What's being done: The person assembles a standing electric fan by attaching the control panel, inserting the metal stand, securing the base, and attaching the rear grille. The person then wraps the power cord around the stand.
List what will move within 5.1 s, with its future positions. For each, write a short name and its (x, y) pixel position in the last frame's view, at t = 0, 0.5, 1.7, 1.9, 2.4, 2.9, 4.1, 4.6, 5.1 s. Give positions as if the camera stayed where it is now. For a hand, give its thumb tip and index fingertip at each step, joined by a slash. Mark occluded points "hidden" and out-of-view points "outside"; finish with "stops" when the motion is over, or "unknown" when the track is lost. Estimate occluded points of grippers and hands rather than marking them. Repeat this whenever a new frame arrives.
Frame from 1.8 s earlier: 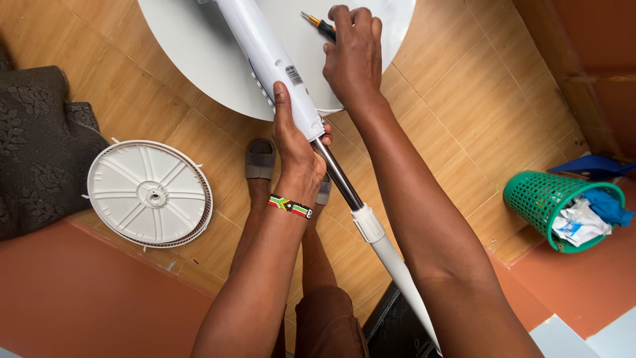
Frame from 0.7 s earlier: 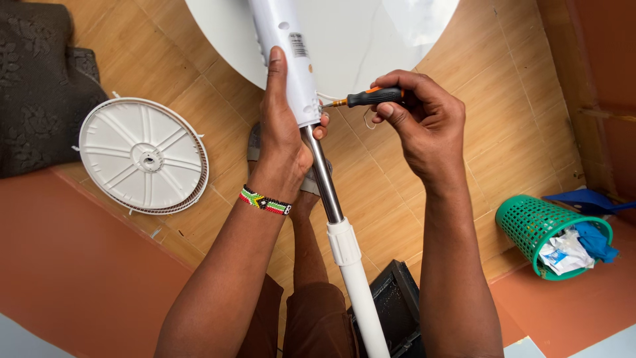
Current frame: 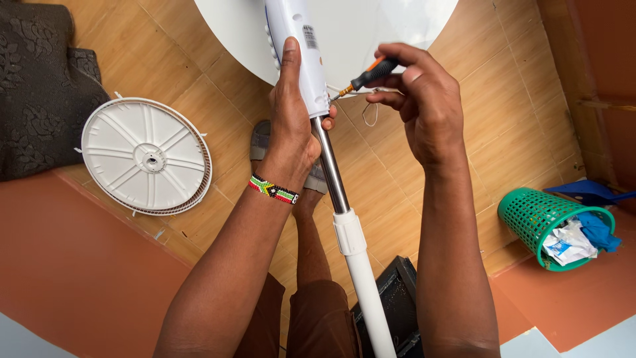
white fan body with telescopic pole: (317, 109) (315, 111) (320, 111) (322, 110) (325, 112) (326, 112) (350, 106) (368, 104) (384, 109)
black and orange screwdriver: (368, 77) (369, 86) (375, 90) (375, 93) (381, 87) (379, 88) (357, 30) stops
left hand: (286, 43)/(320, 69) (288, 43)/(320, 71) (295, 43)/(324, 72) (297, 43)/(325, 73) (298, 43)/(331, 70) (300, 46)/(333, 72) (332, 55)/(345, 78) (335, 60)/(354, 64) (431, 183)/(424, 186)
right hand: (413, 52)/(379, 77) (391, 76)/(385, 61) (392, 78)/(387, 76) (394, 57)/(397, 103) (388, 80)/(388, 67) (391, 67)/(389, 86) (385, 50)/(404, 37) (419, 227)/(433, 219) (428, 220)/(443, 212)

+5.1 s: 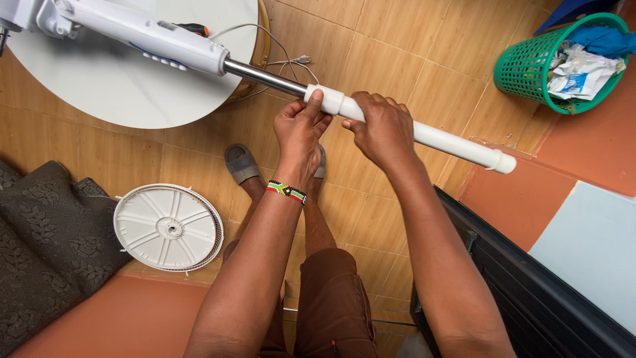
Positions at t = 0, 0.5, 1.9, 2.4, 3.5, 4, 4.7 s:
left hand: (316, 90)/(316, 98) (325, 94)/(324, 103) (225, 67)/(246, 69) (205, 50)/(225, 54) (239, 83)/(243, 77) (246, 65)/(262, 51) (192, 33)/(215, 48)
right hand: (344, 123)/(354, 107) (347, 125)/(356, 105) (349, 127)/(359, 109) (318, 115)/(328, 98) (265, 97)/(275, 80) (265, 94)/(272, 77) (268, 94)/(286, 75)

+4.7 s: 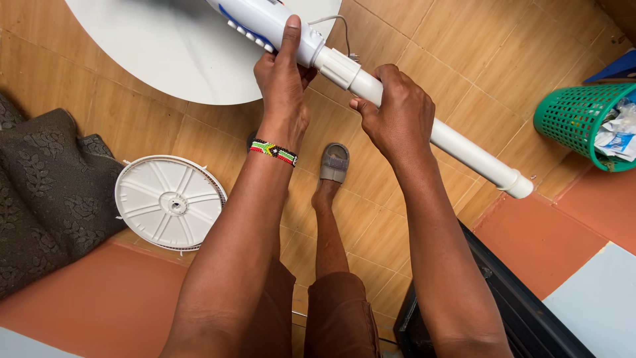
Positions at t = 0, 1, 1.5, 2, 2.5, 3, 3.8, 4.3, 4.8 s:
white fan body with telescopic pole: (311, 50) (306, 47) (306, 48) (307, 52) (305, 53) (299, 54) (276, 95) (258, 74) (258, 74)
round white fan base: (172, 203) (172, 203) (172, 203) (172, 203) (172, 203) (172, 203) (172, 203) (172, 203) (192, 221)
left hand: (293, 19)/(301, 38) (335, 44)/(328, 45) (334, 42)/(329, 48) (346, 45)/(335, 47) (331, 72)/(329, 58) (339, 62)/(333, 60) (256, 164)/(259, 163) (191, 231)/(187, 225) (225, 211)/(217, 204)
right hand: (350, 102)/(376, 86) (354, 97)/(367, 69) (351, 104)/(364, 74) (358, 104)/(367, 71) (352, 102)/(360, 73) (349, 105)/(357, 83) (289, 141)/(291, 121) (184, 226)/(179, 213) (226, 195)/(226, 185)

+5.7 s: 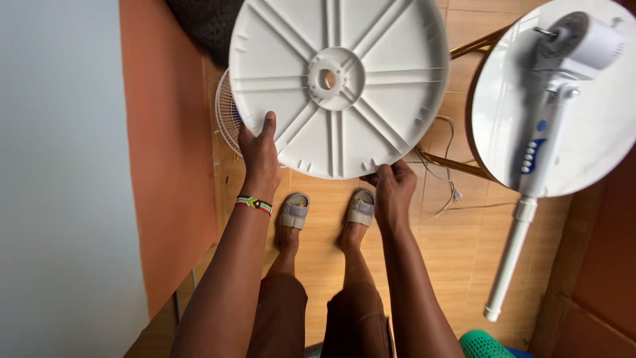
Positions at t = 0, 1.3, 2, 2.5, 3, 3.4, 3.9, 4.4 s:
white fan body with telescopic pole: (532, 189) (532, 189) (532, 189) (532, 189) (525, 145) (586, 164) (591, 168) (595, 169)
round white fan base: (336, 78) outside outside outside outside outside outside outside
left hand: (272, 113)/(261, 104) outside outside outside/(553, 353) (507, 267)/(494, 259) (551, 294)/(540, 286) (569, 301)/(555, 290) (572, 302)/(558, 291)
right hand: (381, 161)/(371, 157) outside outside outside outside outside outside outside

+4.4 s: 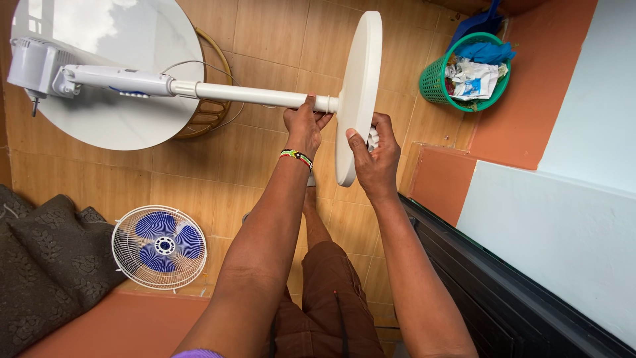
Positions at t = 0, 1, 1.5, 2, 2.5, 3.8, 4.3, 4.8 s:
white fan body with telescopic pole: (167, 87) (169, 92) (150, 117) (112, 145) (108, 171) (98, 168) (94, 164) (102, 171)
round white fan base: (359, 99) (348, 108) (356, 151) (312, 246) (296, 292) (275, 307) stops
white plastic locking nut: (373, 138) (351, 175) (354, 199) (357, 230) (307, 238) (294, 205) (290, 209) (288, 262)
left hand: (311, 94)/(309, 98) (314, 94)/(318, 107) (337, 153)/(324, 86) (243, 230)/(214, 183) (211, 295)/(169, 256) (191, 318)/(131, 286) (194, 316)/(140, 286) (197, 317)/(140, 295)
right hand: (350, 130)/(359, 120) (330, 167)/(341, 157) (316, 226)/(326, 214) (370, 239)/(372, 190) (302, 252)/(288, 241) (312, 187)/(322, 214) (296, 192)/(300, 214) (295, 270)/(283, 261)

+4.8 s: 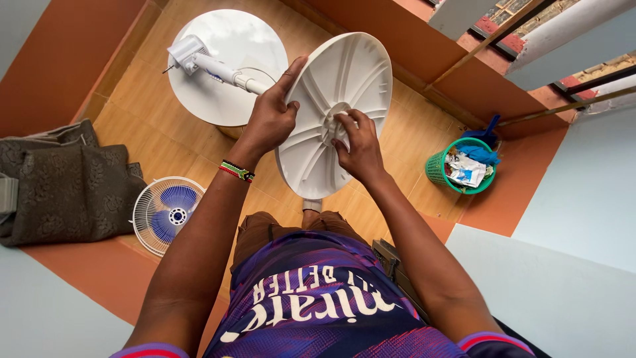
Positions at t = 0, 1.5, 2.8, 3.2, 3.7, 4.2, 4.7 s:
left hand: (295, 106)/(304, 56) (289, 108)/(298, 58) (283, 106)/(292, 57) (283, 105)/(289, 55) (286, 106)/(291, 58) (293, 110)/(298, 62) (293, 111)/(298, 61)
right hand: (333, 140)/(337, 116) (333, 120)/(342, 114) (329, 121)/(340, 110) (325, 143)/(336, 110) (347, 108)/(334, 136) (331, 118)/(344, 124) (326, 134)/(337, 103)

